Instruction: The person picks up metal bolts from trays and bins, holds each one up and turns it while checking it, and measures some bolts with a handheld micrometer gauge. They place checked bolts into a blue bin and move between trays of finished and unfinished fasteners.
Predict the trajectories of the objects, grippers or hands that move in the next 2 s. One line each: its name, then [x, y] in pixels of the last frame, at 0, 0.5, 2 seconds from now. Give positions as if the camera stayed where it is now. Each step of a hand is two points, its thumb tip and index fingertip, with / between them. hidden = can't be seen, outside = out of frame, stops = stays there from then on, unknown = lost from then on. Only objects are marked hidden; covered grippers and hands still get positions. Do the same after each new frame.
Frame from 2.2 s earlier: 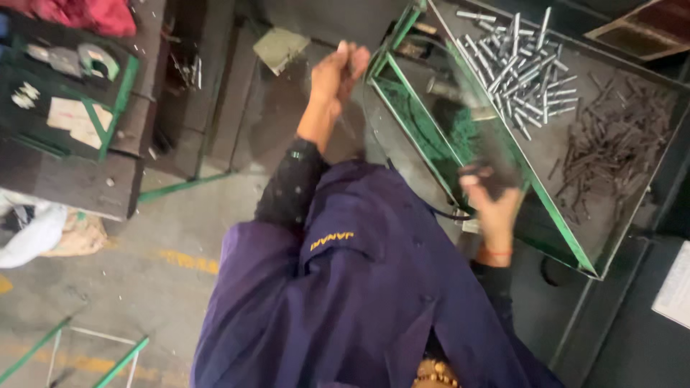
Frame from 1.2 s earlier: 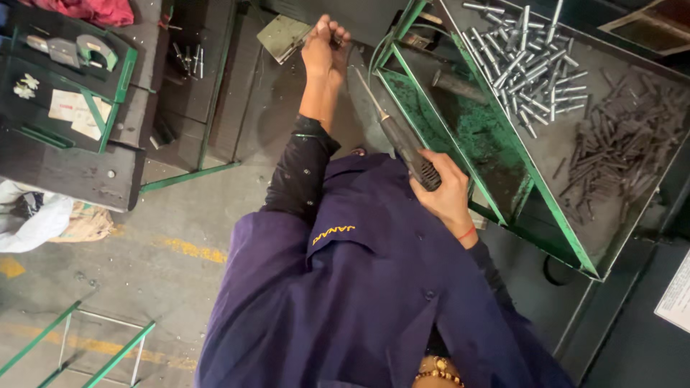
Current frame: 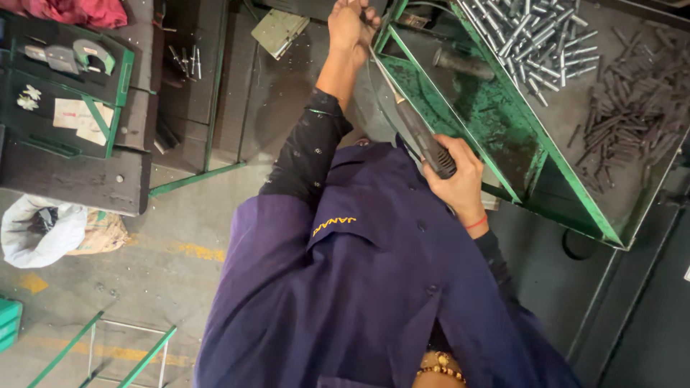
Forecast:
black air blow gun with hose: [423, 137] [418, 149] [555, 49]
dark hollow metal pin: [363, 17] [355, 27] [477, 228]
left hand: outside outside [484, 226]/[492, 226]
right hand: [426, 158]/[436, 138] [419, 173]/[429, 148] [481, 230]/[496, 230]

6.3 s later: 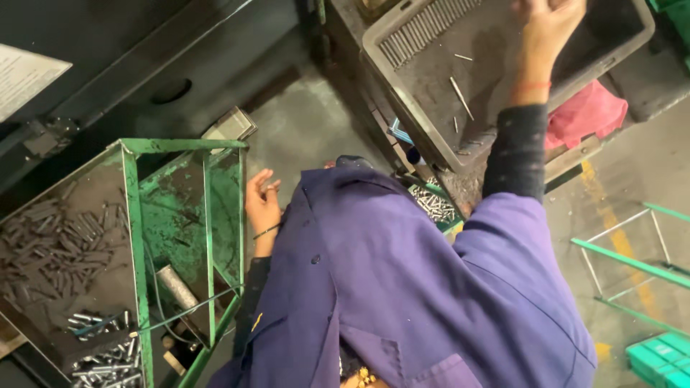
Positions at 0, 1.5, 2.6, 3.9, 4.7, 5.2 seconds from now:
dark hollow metal pin: [265, 189] [349, 144] [330, 140] stops
long steel plug gauge: [461, 98] [398, 108] [367, 123] hidden [480, 95] [480, 95]
short steel pin gauge: [464, 57] [464, 57] [464, 57] [453, 34] [349, 137] [345, 138]
left hand: [269, 185]/[264, 170] [357, 143]/[357, 130] [329, 145]/[329, 134] [331, 150]/[332, 138] [334, 150]/[331, 134] [328, 150]/[323, 136]
right hand: outside [406, 105]/[434, 72] [372, 126]/[395, 104] [457, 39]/[461, 34] [353, 137]/[345, 131] [354, 140]/[344, 133]

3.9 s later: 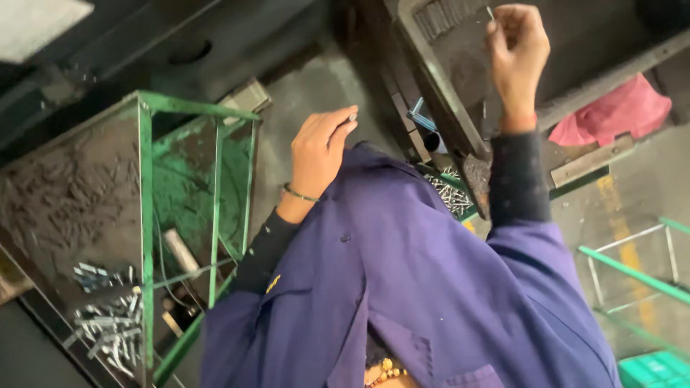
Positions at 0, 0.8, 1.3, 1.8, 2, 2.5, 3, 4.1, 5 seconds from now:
dark hollow metal pin: [351, 117] [355, 117] [352, 115] [335, 109] [331, 110] [324, 108] [320, 111] [305, 102] [413, 76]
short steel pin gauge: [491, 14] [370, 111] [366, 112] [358, 121] [353, 124] [350, 119] [342, 124] [362, 115] [437, 83]
left hand: [352, 123]/[354, 110] [355, 122]/[354, 104] [348, 122]/[345, 106] [320, 105]/[331, 93] [317, 107]/[325, 94] [316, 106]/[321, 95] [306, 106]/[314, 92] [314, 100]/[306, 87] [327, 123]/[327, 113]
right hand: [495, 19]/[500, 14] [376, 111]/[370, 102] [378, 113]/[368, 104] [363, 126]/[360, 120] [356, 128]/[352, 122] [355, 126]/[348, 120] [351, 130]/[351, 131] [365, 119]/[377, 118] [433, 83]/[433, 80]

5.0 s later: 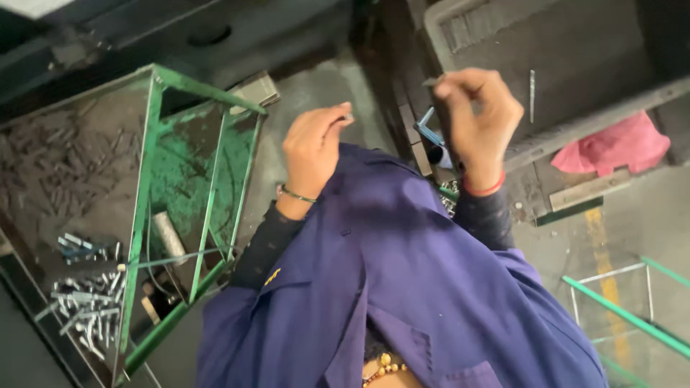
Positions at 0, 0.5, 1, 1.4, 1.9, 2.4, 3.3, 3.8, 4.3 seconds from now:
dark hollow metal pin: [433, 83] [443, 96] [456, 70] [460, 72] hidden hidden hidden hidden hidden
short steel pin gauge: [454, 94] [488, 85] [488, 85] [488, 85] [488, 85] [488, 85] [488, 85] hidden hidden
left hand: [343, 118]/[345, 108] [374, 112]/[373, 101] [403, 37]/[407, 21] outside outside [448, 44]/[466, 38] [351, 337]/[357, 355] outside outside
right hand: [451, 92]/[452, 89] [443, 103]/[445, 89] [449, 74]/[456, 64] [460, 70]/[461, 68] [435, 78]/[440, 67] [444, 166]/[453, 166] [270, 361]/[268, 382] outside outside

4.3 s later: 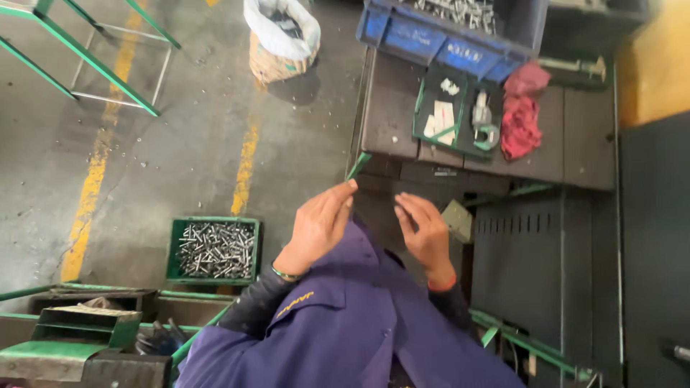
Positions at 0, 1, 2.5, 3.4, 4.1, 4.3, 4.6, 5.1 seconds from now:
dark grey sliding machine door with handle: [658, 248] [658, 248] [658, 248] [658, 248] [658, 248] outside stops
left hand: [349, 200]/[353, 184] [430, 152]/[440, 136] [448, 113]/[457, 101] [497, 225]/[511, 230] outside outside outside outside
right hand: [397, 208]/[399, 198] [502, 155]/[519, 136] [489, 145]/[495, 143] [416, 345]/[423, 349] outside outside outside outside

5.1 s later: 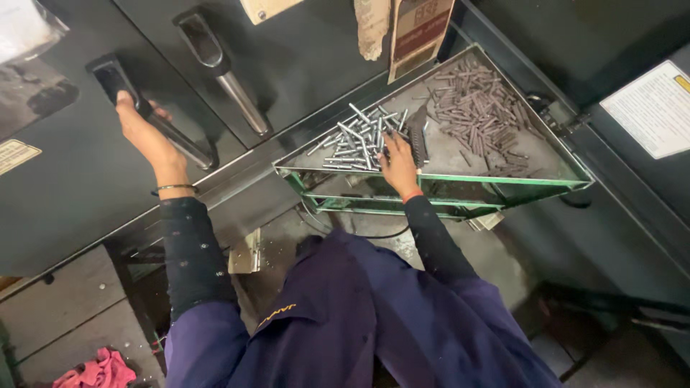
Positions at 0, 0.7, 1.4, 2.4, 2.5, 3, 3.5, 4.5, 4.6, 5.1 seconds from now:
shiny steel pin: hidden [383, 153] [382, 232] [372, 305] [370, 305] [368, 301] [325, 262] [242, 174] [251, 171] [244, 166]
dark grey sliding machine door with handle: [73, 151] [72, 156] [89, 147] [105, 132] [103, 131] [83, 145] outside outside stops
left hand: [118, 94]/[140, 99] [121, 101]/[145, 107] [150, 95]/[173, 105] [177, 61]/[200, 78] [175, 62]/[197, 72] [154, 70]/[183, 86] outside/[29, 179] unknown
right hand: [378, 153]/[382, 131] [382, 138]/[383, 133] [400, 221]/[391, 222] [380, 307]/[378, 303] [378, 307]/[376, 303] [375, 303]/[372, 298] [331, 263]/[328, 257] [246, 171]/[243, 168] [253, 167]/[251, 165] [246, 164]/[245, 161]

